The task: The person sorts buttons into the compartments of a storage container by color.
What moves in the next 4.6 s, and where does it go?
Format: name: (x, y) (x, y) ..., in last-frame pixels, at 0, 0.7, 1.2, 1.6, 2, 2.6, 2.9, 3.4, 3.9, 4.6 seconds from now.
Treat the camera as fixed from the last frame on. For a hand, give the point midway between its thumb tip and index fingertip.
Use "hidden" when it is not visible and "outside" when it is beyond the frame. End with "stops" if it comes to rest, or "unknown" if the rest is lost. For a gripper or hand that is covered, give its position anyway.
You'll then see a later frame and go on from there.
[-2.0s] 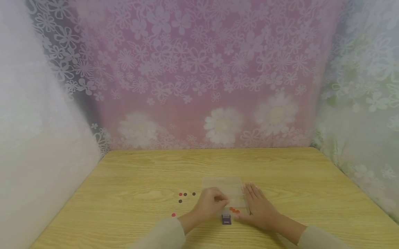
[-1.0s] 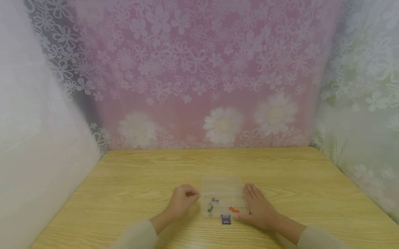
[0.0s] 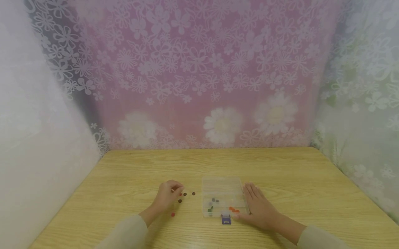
pink button: (181, 194) (180, 194) (181, 194) (181, 193) (180, 193) (180, 192) (181, 190) (183, 189) (189, 189) (201, 189)
left hand: (188, 188) (184, 192) (185, 194) (185, 194) (185, 195) (184, 193) (183, 192) (187, 190) (193, 190) (204, 190)

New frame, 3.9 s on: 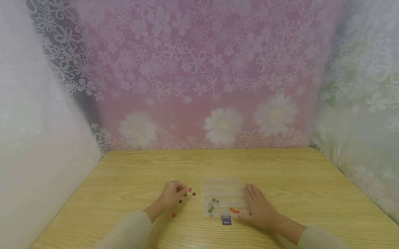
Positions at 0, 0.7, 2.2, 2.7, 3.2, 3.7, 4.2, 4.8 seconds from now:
pink button: (190, 190) (201, 190) (228, 195) (230, 196) (230, 198) (229, 202) stops
left hand: (193, 191) (204, 190) (231, 195) (233, 197) (233, 198) (233, 199) (228, 194) (216, 191)

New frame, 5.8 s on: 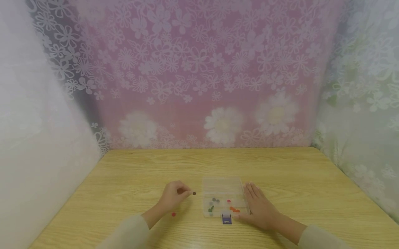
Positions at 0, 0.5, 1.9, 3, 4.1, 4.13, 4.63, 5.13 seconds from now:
pink button: (173, 214) (173, 214) (173, 214) (177, 211) (196, 201) (197, 200) (206, 198) (217, 196)
left hand: (196, 192) (189, 198) (180, 213) (182, 210) (200, 200) (200, 200) (210, 198) (220, 195)

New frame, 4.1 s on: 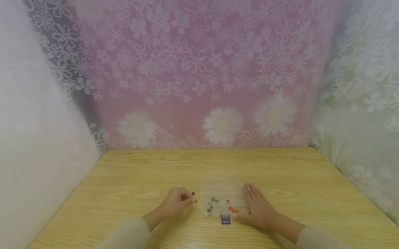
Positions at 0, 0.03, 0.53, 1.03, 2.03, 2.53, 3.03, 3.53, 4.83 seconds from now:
pink button: (195, 201) (196, 201) (205, 199) (216, 196) (231, 198) (231, 199) (231, 204) stops
left hand: (199, 201) (199, 200) (209, 198) (219, 196) (234, 198) (235, 199) (235, 198) (228, 193) (198, 189)

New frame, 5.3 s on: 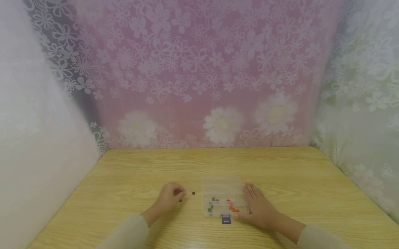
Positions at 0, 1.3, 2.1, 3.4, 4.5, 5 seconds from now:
dark brown button: (180, 201) (180, 200) (179, 199) (187, 193) (216, 189) (226, 192)
left hand: (191, 192) (185, 200) (184, 199) (191, 193) (218, 189) (228, 191)

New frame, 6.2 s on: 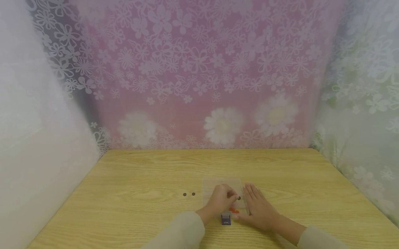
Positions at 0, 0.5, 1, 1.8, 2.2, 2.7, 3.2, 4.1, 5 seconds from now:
left hand: (242, 197) (242, 198) (241, 197) (223, 192) (216, 190) (205, 189) (197, 190) (189, 194) (189, 193)

